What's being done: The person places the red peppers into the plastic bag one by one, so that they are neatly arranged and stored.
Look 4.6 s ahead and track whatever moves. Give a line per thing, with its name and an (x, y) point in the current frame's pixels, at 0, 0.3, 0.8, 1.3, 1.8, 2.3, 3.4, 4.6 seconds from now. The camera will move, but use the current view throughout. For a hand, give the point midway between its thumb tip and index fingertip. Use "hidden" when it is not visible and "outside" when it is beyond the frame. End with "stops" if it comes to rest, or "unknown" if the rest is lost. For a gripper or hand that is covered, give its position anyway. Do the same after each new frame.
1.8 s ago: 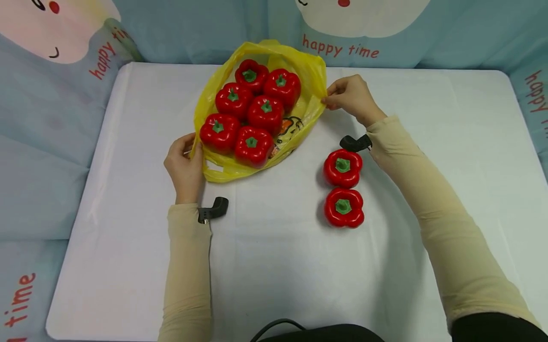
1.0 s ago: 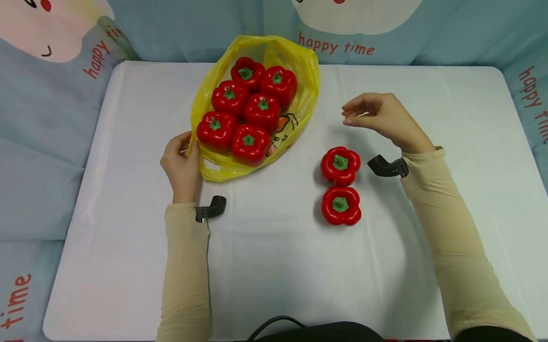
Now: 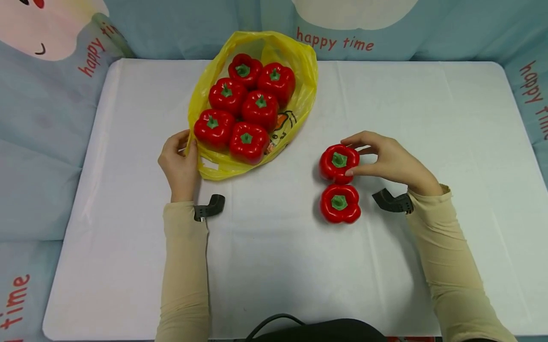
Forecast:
red bell pepper: (339, 163) (339, 163) (339, 163) (341, 162) (343, 159) (343, 156) (314, 101) (297, 106)
right hand: (341, 159) (340, 161) (340, 161) (340, 161) (341, 160) (341, 157) (317, 96) (293, 104)

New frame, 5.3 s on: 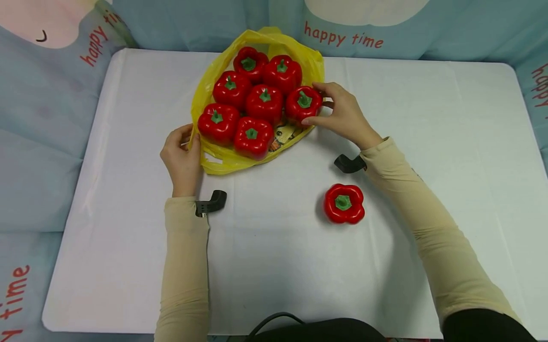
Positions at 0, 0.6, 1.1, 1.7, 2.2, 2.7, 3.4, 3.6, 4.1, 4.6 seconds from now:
red bell pepper: (343, 203) (343, 203) (343, 203) (343, 203) (343, 203) (344, 203) (340, 189) (334, 177) (325, 165) (311, 138)
right hand: (303, 101) (331, 112) (347, 154) (342, 197) (338, 204) (340, 206) (335, 191) (330, 181) (322, 166) (310, 139)

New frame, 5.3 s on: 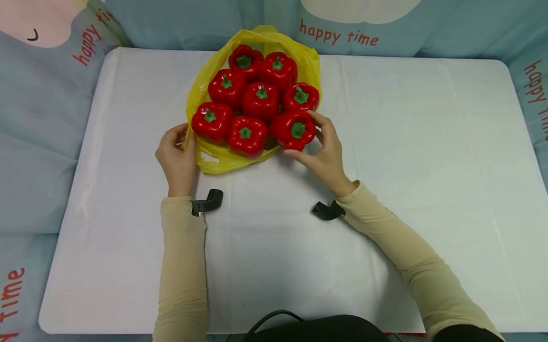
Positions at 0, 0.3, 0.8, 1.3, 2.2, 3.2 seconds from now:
right hand: (291, 132) (288, 131) (282, 130) (284, 131) (313, 117) (316, 96)

